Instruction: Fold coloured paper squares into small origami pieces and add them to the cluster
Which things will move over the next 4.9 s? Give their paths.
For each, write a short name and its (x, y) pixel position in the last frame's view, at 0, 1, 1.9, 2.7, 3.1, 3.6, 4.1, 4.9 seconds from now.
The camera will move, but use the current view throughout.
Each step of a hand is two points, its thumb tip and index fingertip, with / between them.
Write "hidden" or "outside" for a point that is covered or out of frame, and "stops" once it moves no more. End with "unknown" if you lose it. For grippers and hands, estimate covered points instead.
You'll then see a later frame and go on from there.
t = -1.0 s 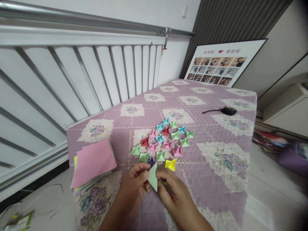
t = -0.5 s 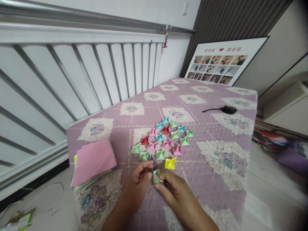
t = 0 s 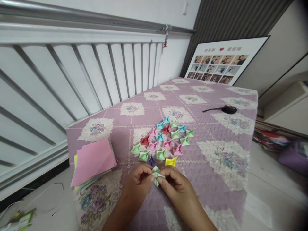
light green origami paper: (156, 175) (160, 174) (158, 178) (224, 162) (221, 165) (216, 159) (216, 159) (218, 160)
left hand: (154, 176)/(152, 177) (160, 181)/(161, 186) (162, 183)/(160, 186) (226, 167)/(224, 171) (219, 167)/(217, 170) (218, 163)/(216, 166) (217, 162)/(215, 167) (219, 165)/(218, 169)
right hand: (158, 175)/(160, 182) (163, 169)/(163, 175) (163, 170)/(164, 179) (238, 159)/(231, 167) (239, 165)/(230, 165) (228, 156)/(223, 157) (223, 160)/(224, 162) (226, 163)/(223, 161)

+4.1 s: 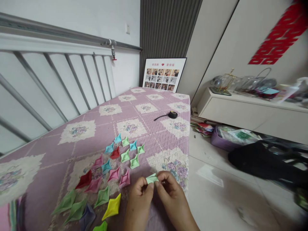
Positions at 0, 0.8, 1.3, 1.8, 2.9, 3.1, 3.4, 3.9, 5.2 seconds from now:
left hand: (154, 182)/(153, 188) (155, 185)/(154, 191) (153, 183)/(152, 189) (150, 179)/(151, 185) (152, 180)/(153, 177) (152, 180)/(153, 185) (151, 180)/(152, 185) (154, 181)/(154, 181) (156, 185)/(156, 187)
right hand: (156, 181)/(158, 182) (159, 183)/(157, 181) (156, 188)/(153, 187) (157, 186)/(150, 188) (155, 184)/(157, 191) (154, 185)/(155, 191) (156, 183)/(159, 190) (157, 182)/(160, 192) (157, 186)/(154, 184)

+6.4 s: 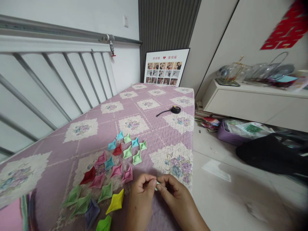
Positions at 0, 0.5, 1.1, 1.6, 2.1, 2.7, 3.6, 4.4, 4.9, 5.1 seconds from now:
light green origami paper: (157, 185) (156, 186) (156, 180) (157, 180) (161, 179) (160, 179) (158, 177) (157, 180) (158, 181) (160, 182)
left hand: (154, 179)/(157, 181) (153, 178)/(155, 182) (156, 181)/(156, 186) (155, 180)/(155, 187) (161, 184)/(162, 187) (160, 188)/(162, 193) (157, 177)/(158, 184) (155, 177)/(153, 177) (156, 178)/(152, 176) (154, 182)/(158, 179)
right hand: (158, 182)/(158, 186) (158, 183)/(160, 192) (161, 180)/(162, 186) (161, 180)/(162, 187) (162, 178)/(163, 185) (162, 177)/(164, 188) (160, 182)/(157, 181) (162, 179)/(158, 182) (162, 181)/(162, 184) (163, 181)/(164, 187)

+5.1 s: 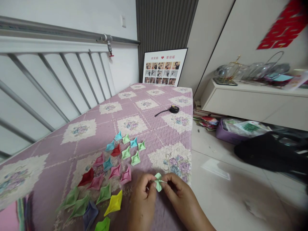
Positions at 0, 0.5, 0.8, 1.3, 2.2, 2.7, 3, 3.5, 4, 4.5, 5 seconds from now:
left hand: (153, 183)/(156, 179) (154, 181)/(157, 181) (156, 182)/(159, 183) (153, 178)/(156, 181) (147, 174)/(147, 175) (151, 184)/(156, 180) (152, 187)/(159, 187) (151, 189)/(156, 190) (150, 190)/(155, 192) (150, 187)/(156, 188) (151, 189)/(155, 189)
right hand: (161, 181)/(162, 187) (165, 179)/(167, 186) (164, 180)/(164, 184) (167, 177)/(167, 183) (169, 174)/(168, 180) (170, 177)/(169, 183) (169, 180)/(166, 177) (166, 185)/(161, 187) (166, 186)/(160, 185) (173, 180)/(168, 173) (168, 187)/(165, 189)

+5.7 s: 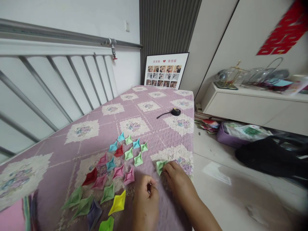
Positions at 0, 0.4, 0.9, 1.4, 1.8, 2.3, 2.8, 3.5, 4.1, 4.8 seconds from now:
light green origami paper: (161, 167) (156, 157) (155, 157) (154, 153) stops
right hand: (166, 170)/(163, 174) (162, 161)/(158, 162) (155, 162)/(157, 160) (154, 158)/(156, 156) (154, 158)/(155, 154) (154, 158)/(155, 154) (154, 158)/(155, 154) (163, 157)/(159, 155) (161, 156)/(158, 154) (160, 155)/(157, 155)

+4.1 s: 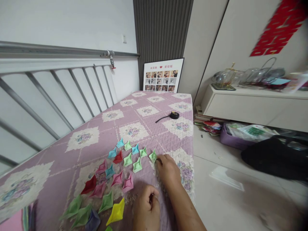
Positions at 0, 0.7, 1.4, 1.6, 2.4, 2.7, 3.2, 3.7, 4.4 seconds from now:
left hand: (153, 198)/(158, 195) (152, 197)/(158, 195) (152, 197)/(158, 195) (152, 197)/(158, 195) (152, 197)/(158, 195) (152, 197)/(158, 195) (152, 198)/(158, 195) (154, 203)/(163, 201) (157, 204)/(164, 201)
right hand: (159, 161)/(156, 159) (158, 160)/(156, 159) (158, 160)/(157, 161) (158, 160)/(157, 160) (158, 161)/(156, 159) (157, 161)/(156, 159) (162, 156)/(161, 157) (164, 163)/(162, 164) (159, 176)/(156, 178)

